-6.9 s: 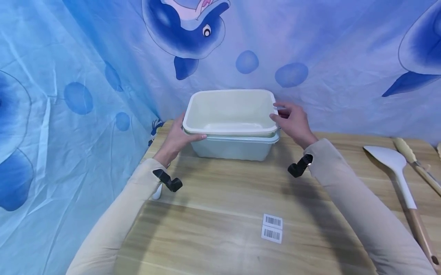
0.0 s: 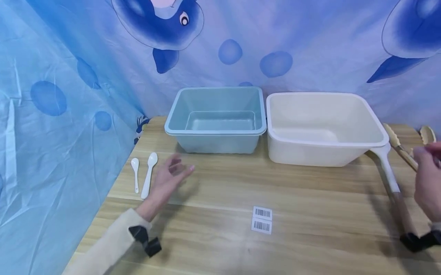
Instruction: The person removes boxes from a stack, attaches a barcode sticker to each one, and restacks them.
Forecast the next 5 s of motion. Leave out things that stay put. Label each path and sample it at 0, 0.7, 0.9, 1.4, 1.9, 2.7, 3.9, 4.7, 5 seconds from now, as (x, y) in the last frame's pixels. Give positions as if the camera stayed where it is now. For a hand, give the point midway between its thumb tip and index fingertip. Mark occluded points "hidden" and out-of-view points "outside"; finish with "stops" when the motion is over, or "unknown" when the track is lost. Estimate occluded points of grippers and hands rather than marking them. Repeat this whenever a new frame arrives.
white barcode sticker: (263, 213) (263, 213) (263, 213) (263, 212) (265, 202) (259, 192) (257, 200) (260, 186) (262, 181)
white barcode sticker: (262, 226) (262, 226) (262, 226) (263, 225) (264, 216) (257, 208) (261, 213) (258, 203) (253, 200)
pale blue sticker backing paper: (262, 220) (262, 220) (262, 220) (263, 219) (264, 209) (258, 200) (259, 208) (258, 195) (253, 190)

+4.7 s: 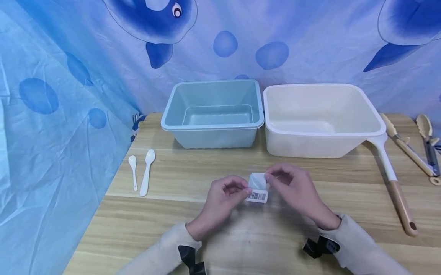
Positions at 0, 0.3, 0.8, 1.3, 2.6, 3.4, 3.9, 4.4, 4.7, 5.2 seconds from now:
white barcode sticker: (258, 180) (261, 174) (264, 171) (262, 177) (243, 172) (237, 172) (219, 155) (215, 146) (214, 142) (214, 139)
white barcode sticker: (257, 196) (252, 193) (243, 202) stops
pale blue sticker backing paper: (257, 189) (252, 184) (242, 195) (245, 196) (241, 195) stops
left hand: (247, 191) (241, 190) (235, 196) (235, 189) (242, 175) (227, 178) (208, 160) (204, 150) (205, 147) (205, 144)
right hand: (263, 178) (265, 170) (268, 166) (264, 172) (245, 179) (242, 169) (224, 157) (218, 148) (216, 144) (216, 141)

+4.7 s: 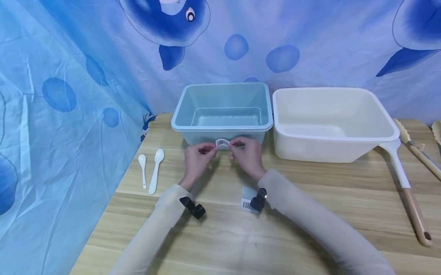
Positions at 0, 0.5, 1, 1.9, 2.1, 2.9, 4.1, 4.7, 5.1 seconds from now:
left hand: (213, 148) (214, 145) (213, 144) (215, 145) (216, 146) (221, 146) (242, 204) (245, 202) (250, 200)
right hand: (224, 145) (224, 142) (225, 141) (219, 145) (220, 146) (228, 148) (255, 207) (256, 204) (254, 201)

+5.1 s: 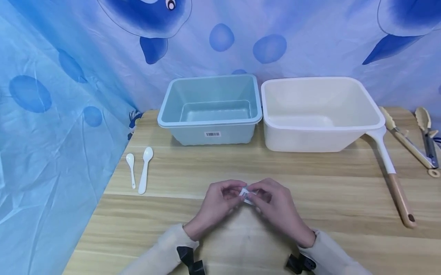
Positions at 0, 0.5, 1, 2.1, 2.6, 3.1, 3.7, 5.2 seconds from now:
white barcode sticker: (246, 196) (247, 196) (249, 200) (266, 199) (264, 195) (271, 193) (284, 177) (314, 143)
pale blue sticker backing paper: (246, 193) (245, 193) (246, 194) (248, 197) (255, 200) stops
left hand: (242, 195) (245, 194) (246, 192) (240, 194) (258, 195) (260, 192) (272, 176) (303, 151)
right hand: (245, 196) (246, 195) (247, 198) (265, 199) (266, 197) (275, 190) (293, 179) (321, 146)

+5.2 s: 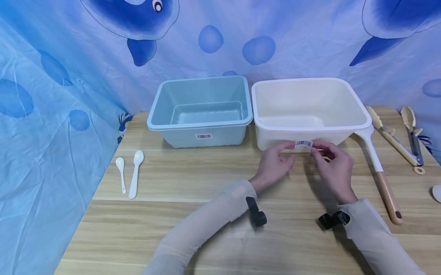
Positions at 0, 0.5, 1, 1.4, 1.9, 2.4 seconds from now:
right hand: (311, 146) (313, 145) (305, 145) (304, 146) (302, 146) (296, 157)

